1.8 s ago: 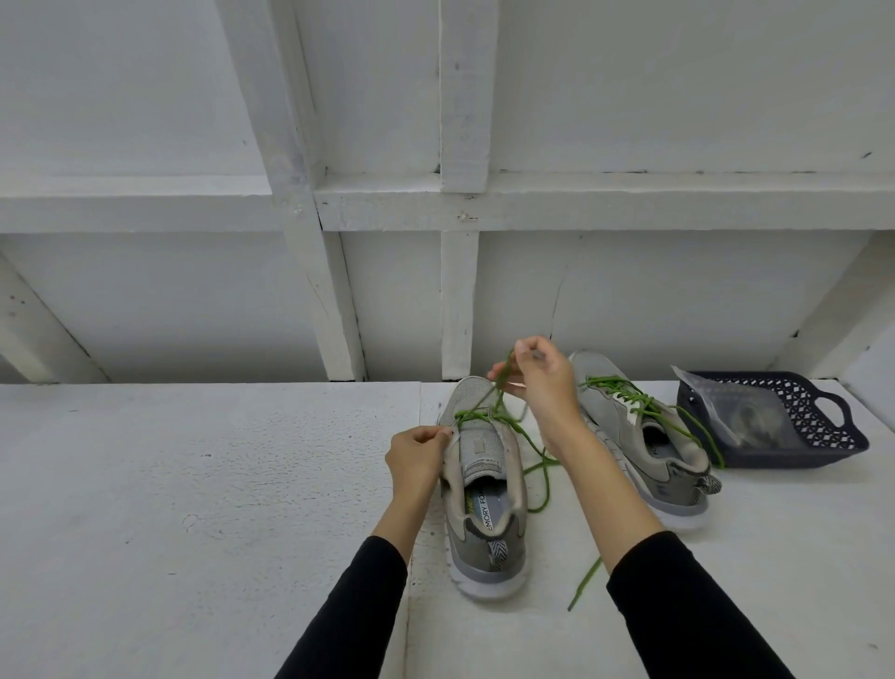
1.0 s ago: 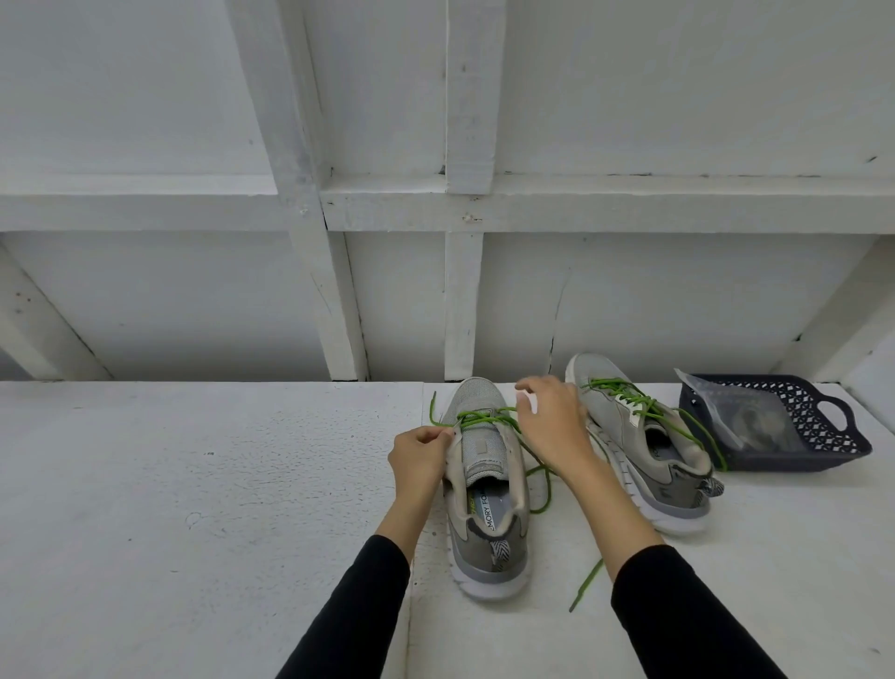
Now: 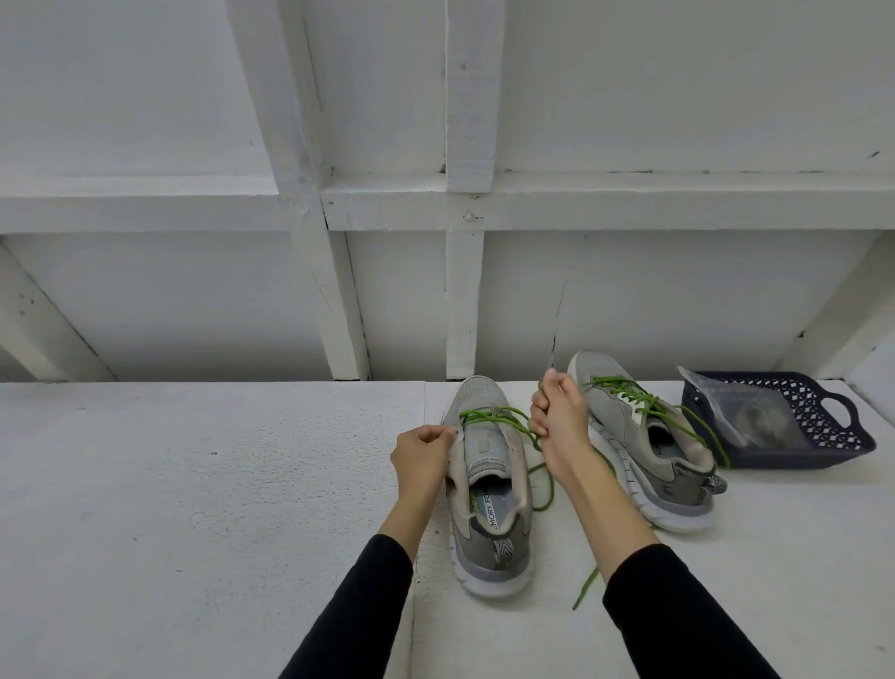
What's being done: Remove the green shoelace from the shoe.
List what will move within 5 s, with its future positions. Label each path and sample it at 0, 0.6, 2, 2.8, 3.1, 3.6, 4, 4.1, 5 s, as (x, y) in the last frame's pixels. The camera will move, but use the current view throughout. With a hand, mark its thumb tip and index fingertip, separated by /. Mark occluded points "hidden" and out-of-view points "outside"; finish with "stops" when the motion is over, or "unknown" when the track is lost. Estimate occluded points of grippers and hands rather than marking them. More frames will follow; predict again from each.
green shoelace: (512, 419) (497, 415) (490, 411) (514, 415) (509, 414) (477, 413) (485, 414) (491, 414) (460, 418)
left hand: (452, 426)/(454, 431) (452, 426)/(454, 431) (434, 398)/(443, 400) (488, 411)/(494, 403) (488, 412)/(490, 414) (391, 354)/(398, 357) (446, 389)/(452, 385) (472, 394)/(476, 392) (393, 381)/(403, 382)
right hand: (550, 371)/(545, 389) (513, 396)/(519, 407) (528, 420)/(524, 443) stops

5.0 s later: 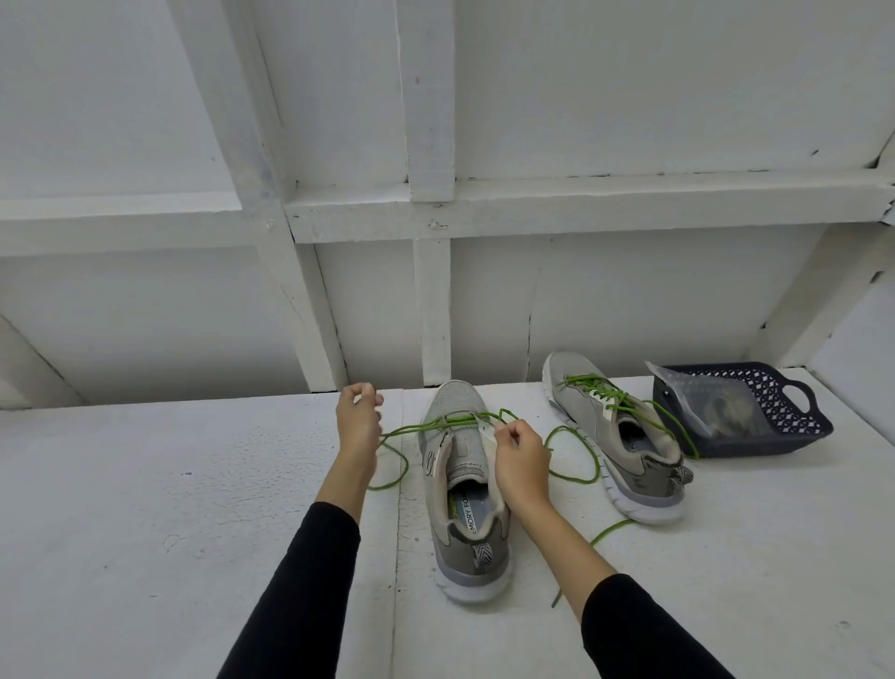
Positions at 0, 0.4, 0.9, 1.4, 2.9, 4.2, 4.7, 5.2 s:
green shoelace: (436, 424) (452, 421) (477, 417) (443, 420) (450, 418) (461, 417) (408, 451) (401, 452)
left hand: (367, 391)/(378, 391) (425, 395)/(427, 386) (466, 424)/(464, 425) (397, 375)/(405, 382) (430, 417)/(432, 422) (435, 412)/(436, 412) (381, 404)/(389, 407) (357, 432)/(363, 430)

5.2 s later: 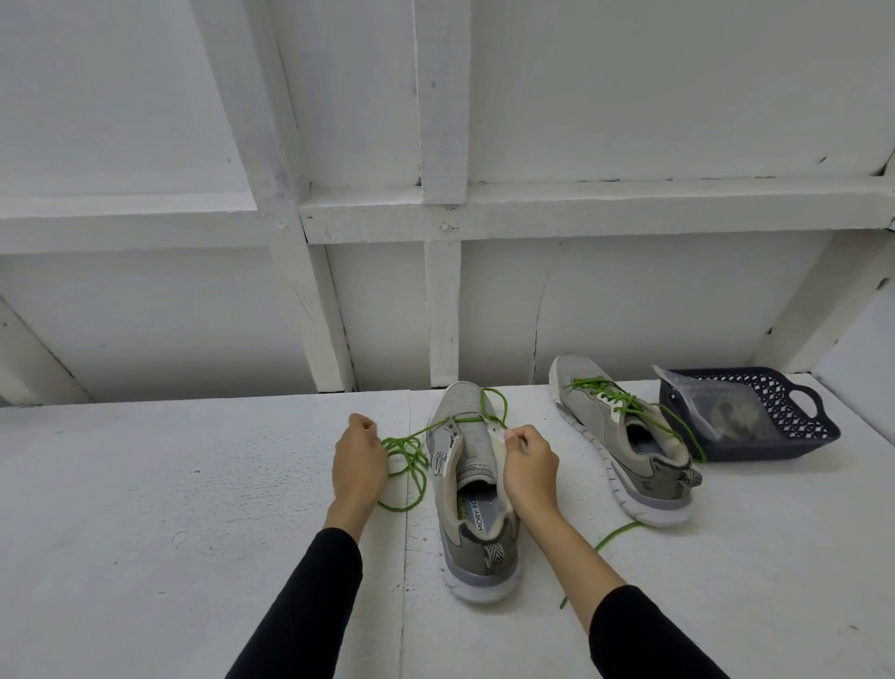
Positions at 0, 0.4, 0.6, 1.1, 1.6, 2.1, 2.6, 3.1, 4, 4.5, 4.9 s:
green shoelace: (410, 452) (463, 418) (464, 418) (397, 449) (363, 457) (374, 456) (353, 454) (357, 451) (369, 453) stops
left hand: (366, 431)/(372, 430) (439, 412)/(440, 416) (436, 414)/(432, 418) (347, 440)/(348, 448) (440, 413)/(443, 406) (431, 395)/(443, 414) (407, 396)/(403, 418) (427, 415)/(430, 429) (436, 424)/(431, 426) (429, 428)/(428, 419) (415, 429)/(419, 438)

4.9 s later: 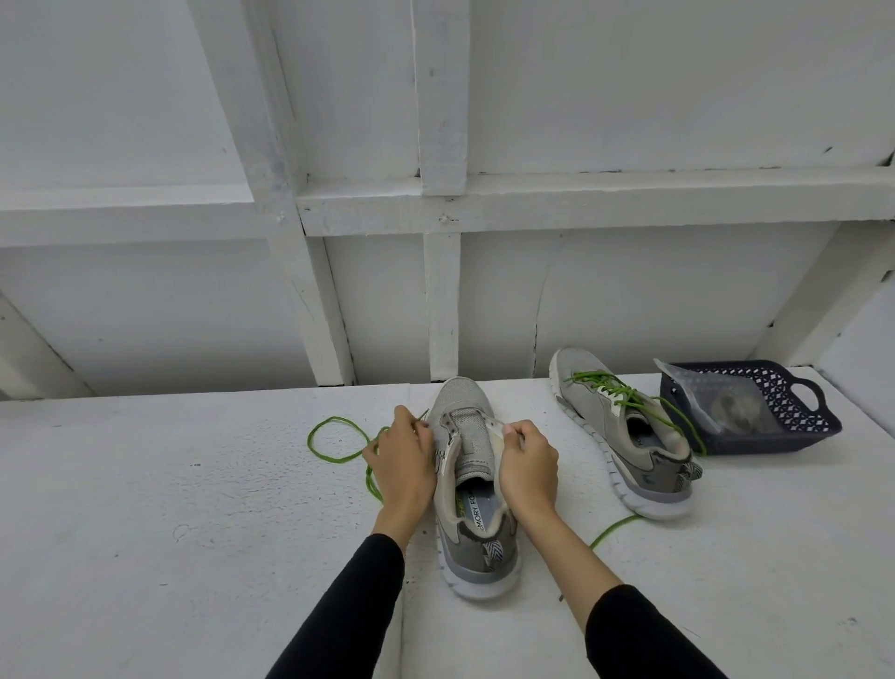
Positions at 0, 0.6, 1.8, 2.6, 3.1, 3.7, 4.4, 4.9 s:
green shoelace: (364, 449) (359, 450) (401, 469) (426, 457) (422, 473) (428, 486) (442, 485) (450, 482)
gray sneaker: (474, 490) (471, 489) (508, 459) (516, 463) stops
left hand: (414, 423)/(418, 432) (409, 453)/(414, 457) (390, 440)/(393, 437) (409, 398)/(413, 391) (441, 402)/(453, 409) (461, 435)/(470, 461) (456, 402)/(478, 421) (427, 375)/(452, 364)
right hand: (514, 426)/(502, 436) (502, 438)/(489, 423) (527, 411)/(517, 395) (476, 404)/(470, 433) (473, 396)/(465, 421) (503, 388)/(505, 411) (510, 392)/(515, 415) (472, 439)/(471, 467)

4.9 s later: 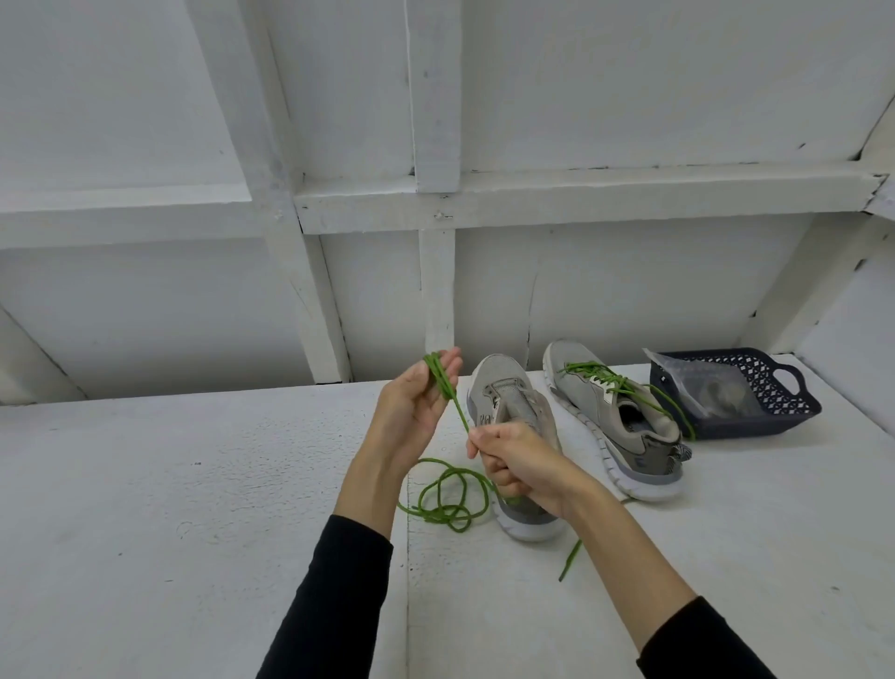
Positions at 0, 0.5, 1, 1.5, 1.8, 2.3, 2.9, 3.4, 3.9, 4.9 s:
green shoelace: (452, 469) (469, 488) (467, 468) (484, 475) (482, 469) (458, 394) (468, 398) (469, 423) (440, 374) (460, 457)
left hand: (426, 367)/(450, 356) (480, 449)/(492, 462) (407, 368)/(425, 347) (437, 367)/(461, 362) (447, 377)/(473, 388) (447, 371)/(473, 364) (462, 402)/(489, 393) (468, 420)/(501, 426) (420, 340)/(456, 342) (476, 412)/(486, 463)
right hand: (471, 427)/(471, 454) (509, 375)/(509, 394) (487, 405)/(499, 428) (464, 402)/(457, 433) (488, 411)/(499, 433) (469, 426)/(469, 456) (494, 387)/(491, 415) (511, 397)/(525, 420) (476, 439)/(486, 468) (503, 405)/(508, 428)

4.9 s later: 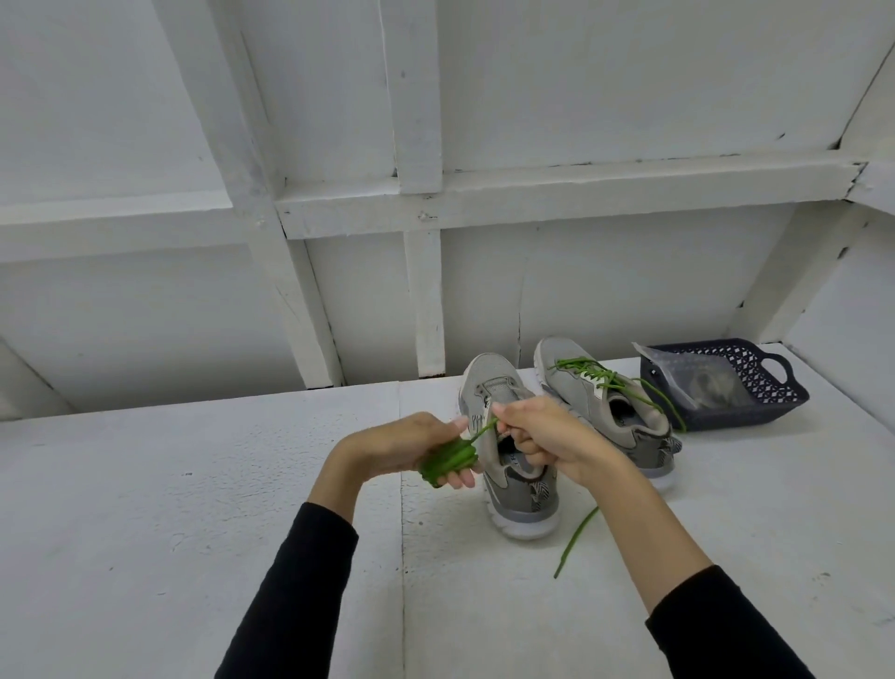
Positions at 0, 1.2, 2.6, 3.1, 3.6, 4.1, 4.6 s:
green shoelace: (450, 458) (470, 408) (458, 401) (467, 401) (484, 405) stops
left hand: (465, 413)/(477, 463) (472, 392)/(468, 389) unknown
right hand: (492, 404)/(498, 428) (481, 396)/(477, 401) (485, 409)/(482, 407) (482, 414)/(482, 410) (507, 406)/(512, 405) (506, 390)/(497, 401) (494, 400)/(483, 410)

